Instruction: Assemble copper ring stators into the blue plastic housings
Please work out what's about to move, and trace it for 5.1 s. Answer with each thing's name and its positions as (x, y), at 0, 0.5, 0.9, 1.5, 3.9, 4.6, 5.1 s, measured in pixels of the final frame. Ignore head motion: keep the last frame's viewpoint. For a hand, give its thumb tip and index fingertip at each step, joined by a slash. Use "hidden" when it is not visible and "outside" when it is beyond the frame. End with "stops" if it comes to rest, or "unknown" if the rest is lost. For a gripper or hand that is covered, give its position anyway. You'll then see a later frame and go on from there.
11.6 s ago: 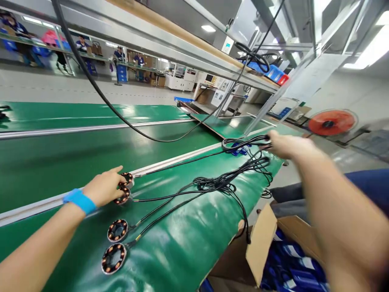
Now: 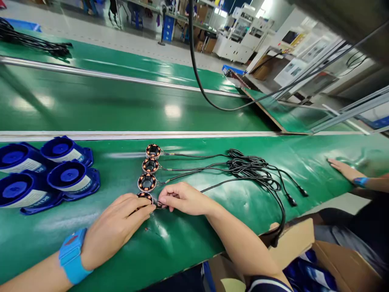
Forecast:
copper ring stator with black cable: (153, 151) (153, 151) (153, 151) (153, 151) (165, 136) (160, 148) (176, 140)
copper ring stator with black cable: (147, 182) (147, 182) (144, 187) (141, 193) stops
copper ring stator with black cable: (145, 200) (140, 215) stops
blue plastic housing: (72, 179) (72, 179) (72, 179) (72, 179) (136, 148) (159, 147) (174, 141)
left hand: (146, 213)/(156, 207) (138, 203)/(152, 194) (135, 195)/(156, 190) (139, 184)/(153, 176) (143, 155)/(135, 137) (161, 160)/(159, 140) (67, 150)/(70, 127)
right hand: (160, 199)/(161, 206) (174, 180)/(169, 179) (172, 184)/(167, 184) (175, 167)/(170, 167) (158, 149)/(162, 132) (157, 161)/(163, 137) (170, 149)/(178, 135)

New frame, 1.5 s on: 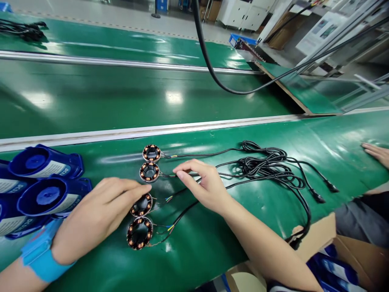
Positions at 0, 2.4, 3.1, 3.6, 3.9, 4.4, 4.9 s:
copper ring stator with black cable: (152, 153) (160, 139) (157, 154) (177, 142) (200, 132) (211, 129) (211, 129)
blue plastic housing: (50, 200) (127, 154) (155, 156) (174, 147) (197, 137) (210, 134) (210, 134)
blue plastic housing: (44, 165) (44, 165) (44, 165) (50, 167) (57, 166) (114, 167) (150, 168)
left hand: (135, 200)/(151, 189) (137, 161)/(126, 138) (160, 166)/(156, 140) (42, 164)/(40, 135) (44, 161)/(54, 142) (113, 179)/(111, 152) (158, 181)/(152, 157)
right hand: (178, 175)/(171, 176) (154, 154)/(158, 131) (156, 167)/(161, 136) (170, 150)/(179, 131) (196, 137)/(205, 123) (152, 186)/(148, 167) (154, 180)/(156, 150)

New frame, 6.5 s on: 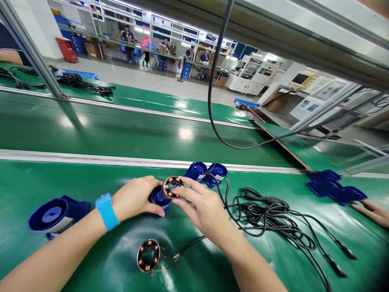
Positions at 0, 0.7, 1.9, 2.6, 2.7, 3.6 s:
copper ring stator with black cable: (173, 187) (176, 196) (184, 195) stops
copper ring stator with black cable: (148, 255) (148, 255) (173, 226) (167, 237) (166, 235) (168, 243)
blue plastic housing: (159, 199) (174, 197) (182, 199) stops
blue plastic housing: (58, 217) (58, 217) (151, 236) (167, 249) (166, 246) (171, 256)
left hand: (165, 214)/(162, 190) (173, 207)/(174, 180) (161, 256)/(161, 214) (172, 257)/(174, 215) (172, 257)/(172, 215) (165, 269)/(162, 200)
right hand: (177, 199)/(170, 191) (172, 209)/(176, 179) (170, 250)/(176, 210) (187, 247)/(185, 229) (193, 238)/(188, 231) (198, 210)/(199, 178)

